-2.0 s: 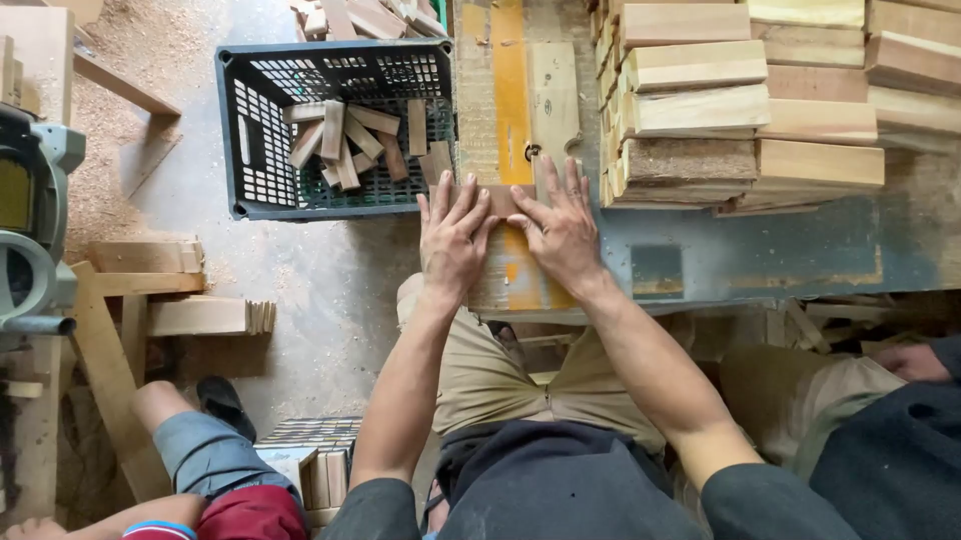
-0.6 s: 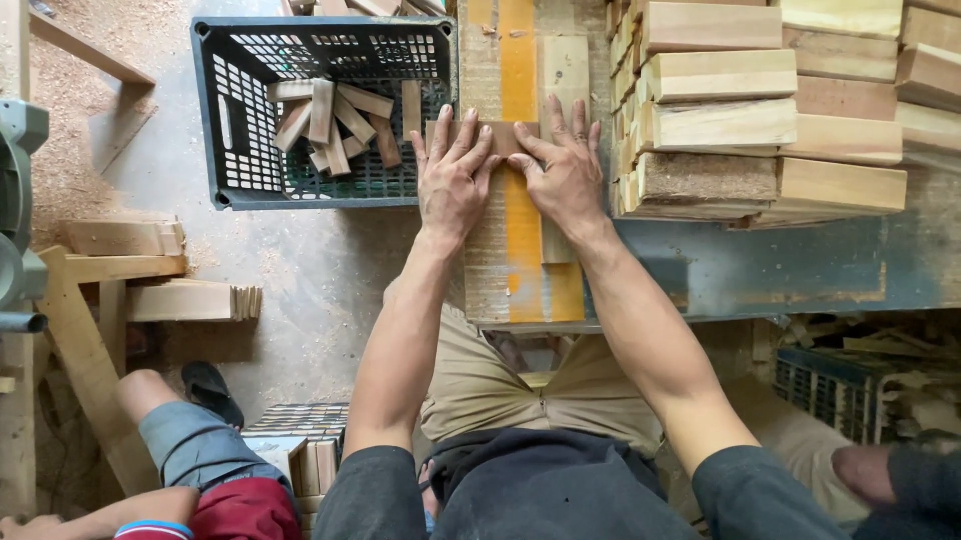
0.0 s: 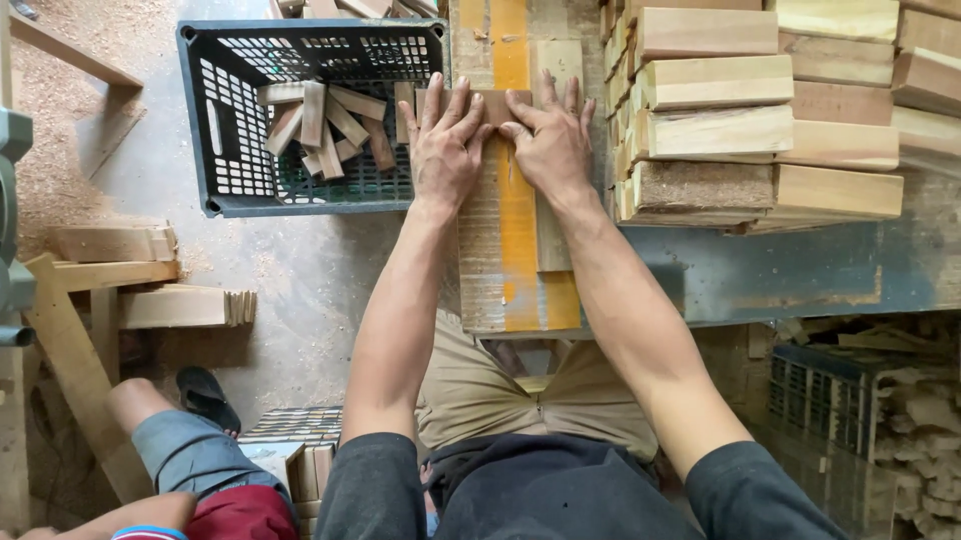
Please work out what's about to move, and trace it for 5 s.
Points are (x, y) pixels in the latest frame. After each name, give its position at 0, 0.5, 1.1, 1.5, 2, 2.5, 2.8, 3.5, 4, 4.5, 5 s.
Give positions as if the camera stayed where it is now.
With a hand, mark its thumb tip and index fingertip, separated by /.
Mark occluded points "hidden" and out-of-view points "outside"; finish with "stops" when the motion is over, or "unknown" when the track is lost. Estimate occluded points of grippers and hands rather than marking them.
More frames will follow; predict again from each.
pale wooden slat: (475, 106) (477, 49) (467, 166) (474, 185) (275, 135) stops
rough brown wooden slat: (704, 186) (704, 186) (704, 186) (704, 186) (704, 186) (701, 187) (683, 224) (493, 240) (486, 213) (479, 156) (478, 93)
left hand: (490, 126)/(484, 95) (485, 67)/(484, 40) (420, 170)/(428, 154) (434, 241)/(435, 215) (411, 178)/(383, 156) (692, 237)/(690, 190) (676, 269)/(668, 241) (464, 272)/(443, 240) (496, 241)/(479, 204) (493, 176)/(477, 143) (488, 112)/(474, 79)
right hand: (502, 125)/(506, 98) (500, 65)/(509, 34) (526, 208)/(532, 149) (549, 230)/(562, 205) (700, 229)/(718, 208) (744, 230)/(793, 196) (735, 253)/(756, 232) (508, 270)/(513, 251) (507, 236)/(513, 210) (503, 179)/(511, 150) (498, 112)/(506, 82)

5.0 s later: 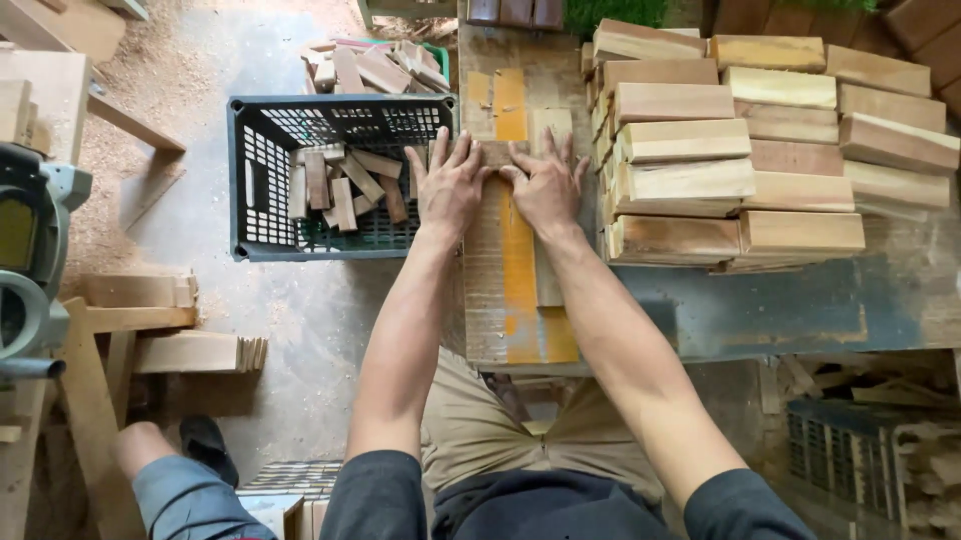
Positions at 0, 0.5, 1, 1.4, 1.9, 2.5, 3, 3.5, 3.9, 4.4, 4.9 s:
rough brown wooden slat: (483, 154) (490, 120) (469, 245) (484, 278) (487, 233) (485, 196) (486, 151) (483, 111) (487, 163) (463, 218) (351, 187)
left hand: (492, 169)/(480, 143) (487, 138)/(472, 99) (478, 258)/(425, 217) (484, 293)/(457, 258) (508, 254)/(493, 227) (505, 212)/(491, 186) (500, 161)/(487, 137) (489, 127)/(486, 99) (489, 183)/(493, 166) (441, 290)/(431, 249) (431, 225)/(396, 205)
right hand: (501, 169)/(507, 144) (508, 144)/(517, 104) (508, 290)/(511, 256) (514, 307)/(520, 279) (512, 256)/(517, 231) (511, 215)/(515, 190) (507, 162)/(511, 137) (504, 127)/(514, 98) (513, 202)/(546, 132) (507, 227)/(504, 192) (624, 253)/(633, 213)

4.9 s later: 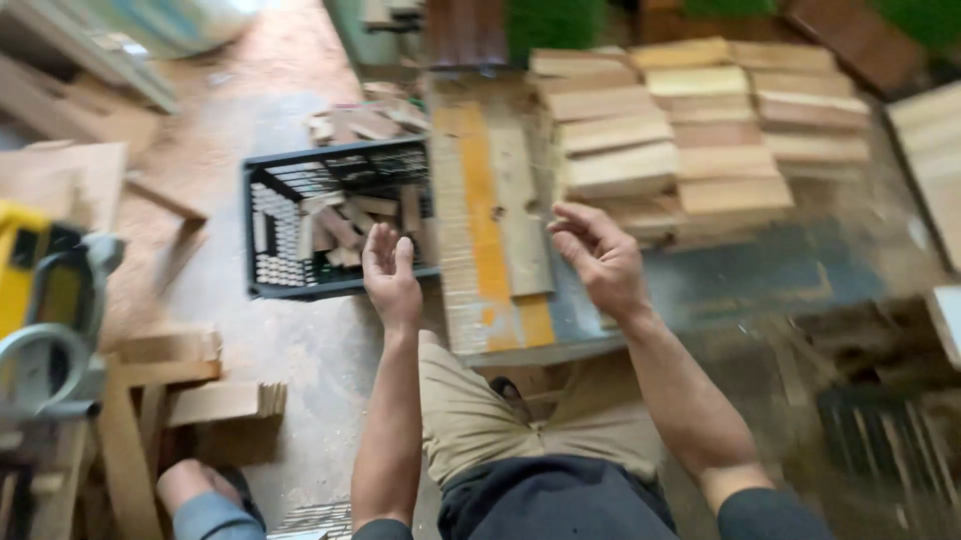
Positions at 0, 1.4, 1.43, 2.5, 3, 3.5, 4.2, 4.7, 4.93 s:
tan wooden slat: (736, 195) (508, 276) (495, 282) (463, 235) (461, 217) (459, 168) (459, 163) (470, 283) (474, 279)
left hand: (407, 240)/(378, 227) (487, 298)/(462, 276) (475, 299)/(451, 280) (474, 249)/(460, 226) (474, 229)/(460, 207) (470, 178)/(457, 158) (479, 167)/(457, 168) (440, 286)/(428, 269) (478, 293)/(470, 274)
right hand: (557, 238)/(560, 204) (544, 290)/(549, 274) (534, 293)/(537, 277) (480, 248)/(488, 221) (479, 229)/(487, 201) (474, 176)/(484, 149) (482, 213)/(491, 163) (489, 299)/(490, 273) (490, 293)/(492, 272)

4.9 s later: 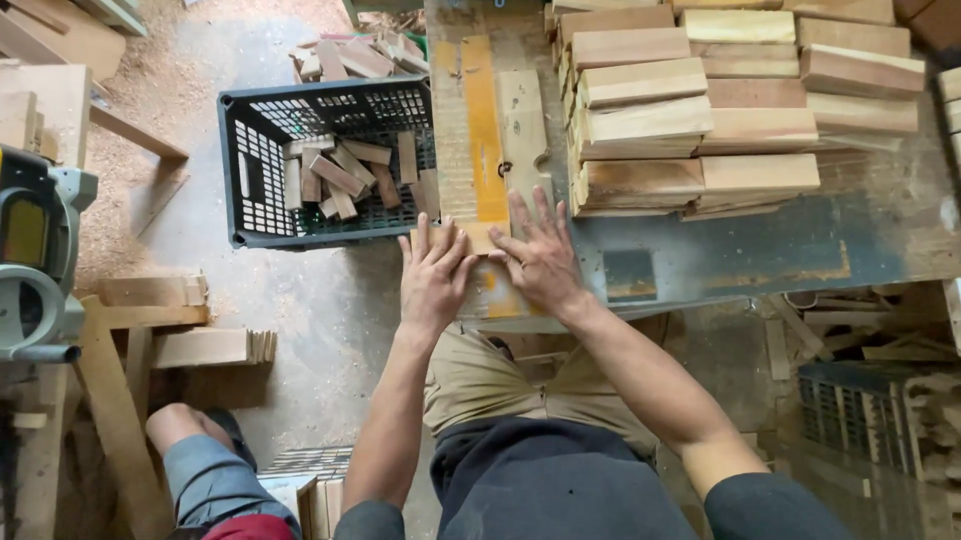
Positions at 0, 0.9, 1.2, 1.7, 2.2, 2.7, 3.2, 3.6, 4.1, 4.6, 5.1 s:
tan wooden slat: (468, 239) (464, 182) (463, 161) (463, 106) (458, 191) (481, 207) (334, 210) stops
light beige wooden slat: (760, 172) (760, 172) (760, 172) (760, 172) (760, 172) (760, 172) (760, 172) (760, 172) (762, 171) (624, 226) (464, 253)
left hand: (473, 254)/(465, 233) (474, 181)/(461, 158) (469, 159)/(458, 135) (463, 104)/(456, 85) (425, 165)/(424, 187) (405, 235)/(415, 213) (370, 208)/(346, 207) (660, 218)/(656, 191) (754, 219)/(750, 169) (598, 254)/(577, 226) (428, 252)/(406, 248)
right hand: (486, 255)/(488, 231) (481, 181)/(483, 158) (478, 155)/(479, 136) (473, 98)/(473, 77) (487, 182)/(478, 147) (518, 192)/(522, 183) (562, 217)/(557, 197) (805, 199)/(814, 179) (802, 202)/(840, 167) (659, 252)/(686, 235) (483, 265)/(487, 239)

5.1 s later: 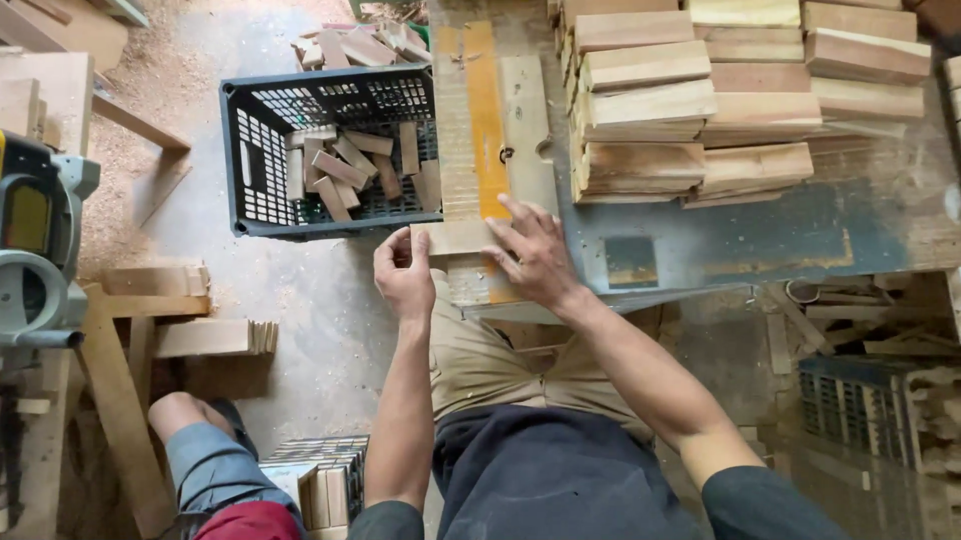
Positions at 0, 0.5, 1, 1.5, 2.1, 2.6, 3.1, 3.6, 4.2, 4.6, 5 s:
light beige wooden slat: (463, 237) (465, 200) (461, 156) (460, 97) (461, 76) (451, 215) (466, 210) (462, 164) (459, 128) (459, 77) (459, 79)
left hand: (426, 234)/(404, 230) (476, 213)/(460, 189) (475, 167)/(458, 144) (470, 109)/(455, 87) (456, 96)/(445, 90) (446, 216)/(405, 196) (473, 225)/(467, 203) (472, 177)/(463, 154) (466, 142)/(461, 120) (465, 90)/(458, 74) (465, 97)/(454, 74)
right hand: (481, 248)/(486, 221) (486, 215)/(491, 191) (481, 170)/(487, 144) (474, 107)/(482, 80) (493, 111)/(502, 74) (483, 237)/(481, 200) (491, 224)/(494, 203) (485, 176)/(492, 156) (482, 136)/(487, 119) (476, 85)/(482, 62) (483, 88)/(480, 62)

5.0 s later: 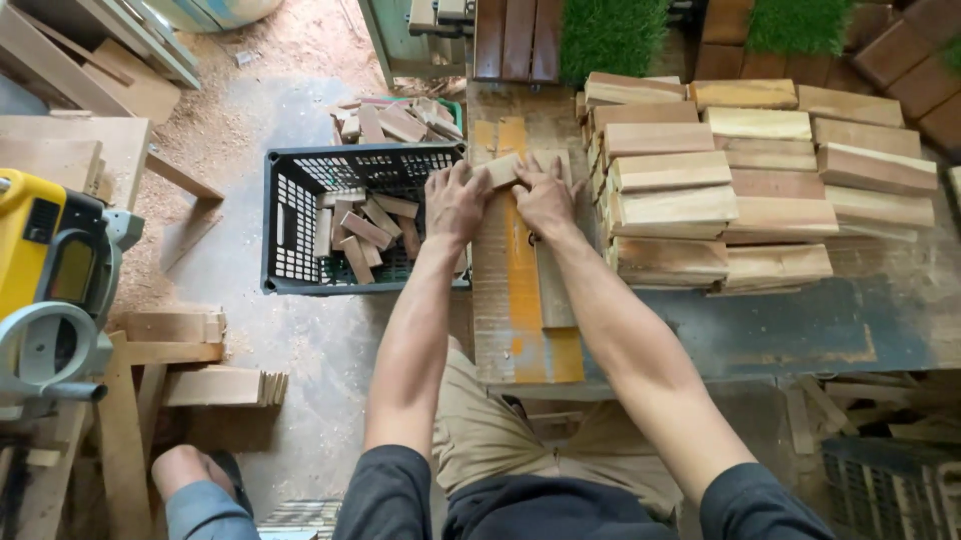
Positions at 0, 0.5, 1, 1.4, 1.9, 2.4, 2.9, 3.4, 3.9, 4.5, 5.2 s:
light beige wooden slat: (490, 174) (483, 260) (475, 250) (367, 210) stops
streaked light wooden slat: (778, 264) (778, 264) (778, 264) (778, 264) (778, 264) (795, 281) (671, 302) (496, 300) (500, 281) (496, 234) (495, 163)
left hand: (495, 192)/(486, 172) (444, 253)/(458, 258) (418, 298)/(415, 282) (400, 264)/(395, 261) (727, 295)/(710, 258) (754, 282)/(777, 266) (643, 314)/(612, 272) (468, 303)/(441, 288) (516, 297)/(497, 273) (513, 247)/(493, 224) (504, 173)/(491, 154)
right hand: (513, 187)/(511, 164) (517, 267)/(519, 242) (510, 258)/(516, 227) (569, 281)/(570, 250) (836, 273)/(851, 260) (829, 310)/(862, 292) (725, 319)/(759, 294) (529, 316)/(531, 290) (525, 297)/(532, 277) (519, 249)/(527, 227) (513, 174)/(527, 151)

